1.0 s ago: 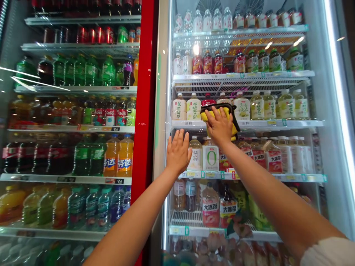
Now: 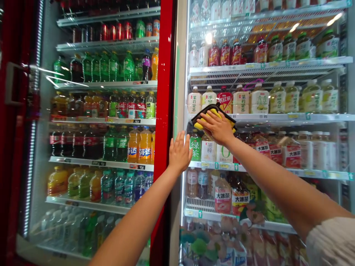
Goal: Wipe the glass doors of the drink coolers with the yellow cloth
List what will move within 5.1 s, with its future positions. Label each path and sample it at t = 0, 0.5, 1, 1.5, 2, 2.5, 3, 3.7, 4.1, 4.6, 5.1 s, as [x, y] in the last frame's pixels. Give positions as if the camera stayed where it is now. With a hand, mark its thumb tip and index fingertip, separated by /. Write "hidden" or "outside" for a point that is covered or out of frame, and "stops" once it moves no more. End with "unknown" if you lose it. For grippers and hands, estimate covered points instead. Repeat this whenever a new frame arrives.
yellow cloth with black trim: [214, 121] [198, 134] [193, 134] [191, 132] [199, 127] [195, 128] [195, 124] [195, 109] [216, 112] [231, 120] [244, 130]
left hand: [191, 149]/[189, 135] [182, 149]/[179, 136] [178, 147]/[175, 134] [183, 152]/[178, 139] [182, 147]/[176, 132] [186, 130]/[181, 114] [180, 129]/[178, 109] [184, 114]/[180, 100] [194, 120]/[191, 104] [208, 126]/[208, 115] [215, 132]/[221, 123]
right hand: [202, 129]/[196, 122] [187, 144]/[179, 139] [183, 141]/[175, 135] [181, 140]/[174, 133] [188, 135]/[180, 126] [187, 137]/[178, 131] [187, 131]/[175, 126] [190, 114]/[178, 108] [211, 118]/[198, 113] [228, 127]/[213, 119] [240, 137]/[230, 129]

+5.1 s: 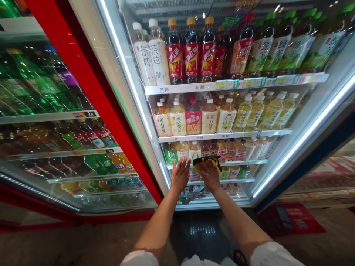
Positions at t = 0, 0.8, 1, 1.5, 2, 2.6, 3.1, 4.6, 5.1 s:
yellow cloth with black trim: [207, 164] [223, 155] [237, 158] [247, 150] [255, 144] [273, 143] [281, 144] [307, 135] [308, 134]
left hand: [186, 171]/[191, 160] [204, 164]/[207, 152] [213, 164]/[218, 152] [228, 159]/[232, 147] [238, 155]/[243, 142] [255, 154]/[265, 140] [268, 154]/[277, 141] [275, 147]/[292, 133] [268, 146]/[284, 131]
right hand: [203, 171]/[197, 164] [216, 162]/[211, 154] [228, 163]/[226, 154] [238, 155]/[235, 147] [246, 152]/[243, 144] [266, 149]/[263, 141] [274, 150]/[271, 142] [297, 140]/[299, 128] [299, 137]/[299, 125]

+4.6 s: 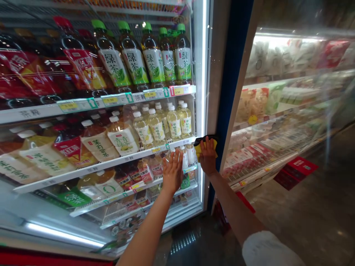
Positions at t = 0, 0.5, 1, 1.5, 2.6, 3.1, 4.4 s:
yellow cloth with black trim: [206, 147] [204, 147] [200, 142] [194, 146] [171, 158] [158, 162] [145, 168]
left hand: [179, 168]/[182, 154] [171, 168]/[173, 153] [169, 166]/[168, 152] [159, 172]/[158, 157] [145, 178]/[138, 162] [132, 180]/[121, 165] [98, 197]/[83, 181]
right hand: [200, 154]/[199, 142] [199, 151]/[197, 140] [190, 148]/[191, 136] [185, 152]/[184, 140] [160, 167]/[159, 155] [148, 171]/[146, 158] [136, 177]/[132, 164]

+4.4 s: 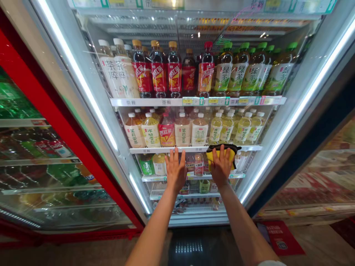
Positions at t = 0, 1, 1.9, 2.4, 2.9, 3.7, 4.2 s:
yellow cloth with black trim: [222, 155] [207, 156] [184, 162] [175, 166] [171, 162] [146, 162] [139, 164]
left hand: [184, 167]/[184, 151] [167, 169]/[166, 153] [154, 170]/[151, 154] [144, 171]/[141, 156] [138, 172]/[137, 157] [127, 175]/[126, 160] [125, 179]/[123, 164]
right hand: [212, 160]/[212, 149] [196, 161]/[200, 148] [176, 170]/[172, 161] [168, 171]/[164, 160] [162, 168]/[160, 155] [140, 169]/[134, 158] [133, 171]/[126, 161]

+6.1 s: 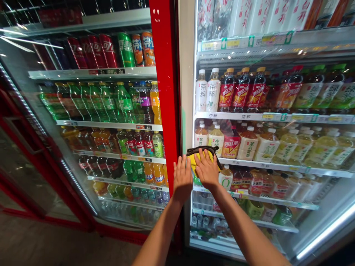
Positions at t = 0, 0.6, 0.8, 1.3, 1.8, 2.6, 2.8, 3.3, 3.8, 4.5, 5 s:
yellow cloth with black trim: [202, 157] [200, 155] [204, 143] [212, 146] [222, 152] [232, 150] [229, 153] [239, 158] [246, 159] [255, 144] [265, 141]
left hand: [189, 171]/[189, 159] [199, 165]/[196, 152] [204, 155]/[202, 139] [214, 159]/[214, 143] [220, 156]/[225, 146] [234, 161]/[236, 148] [230, 162]/[233, 151] [237, 160]/[248, 153] [242, 163]/[254, 155] [255, 152]/[268, 141] [264, 150]/[277, 139]
right hand: [196, 164]/[193, 152] [205, 169]/[198, 157] [210, 158]/[206, 145] [221, 159]/[217, 145] [231, 164]/[226, 150] [250, 161]/[242, 148] [247, 171]/[240, 160] [273, 169]/[273, 155] [290, 168]/[292, 153] [309, 170]/[307, 155] [317, 168]/[320, 152]

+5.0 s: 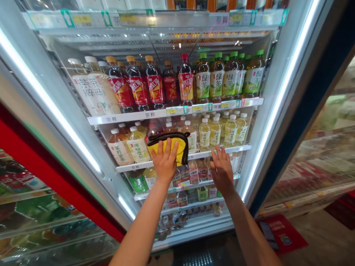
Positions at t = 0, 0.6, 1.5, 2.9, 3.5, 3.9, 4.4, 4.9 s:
yellow cloth with black trim: [169, 148] [179, 135] [203, 146] [243, 146] [264, 140] [263, 135] [260, 132] [263, 121]
left hand: [173, 157]/[177, 144] [195, 145]/[190, 130] [208, 154]/[212, 143] [247, 155]/[257, 144] [263, 145]/[276, 140] [262, 139]/[277, 129] [258, 137]/[275, 124] [262, 127]/[282, 113]

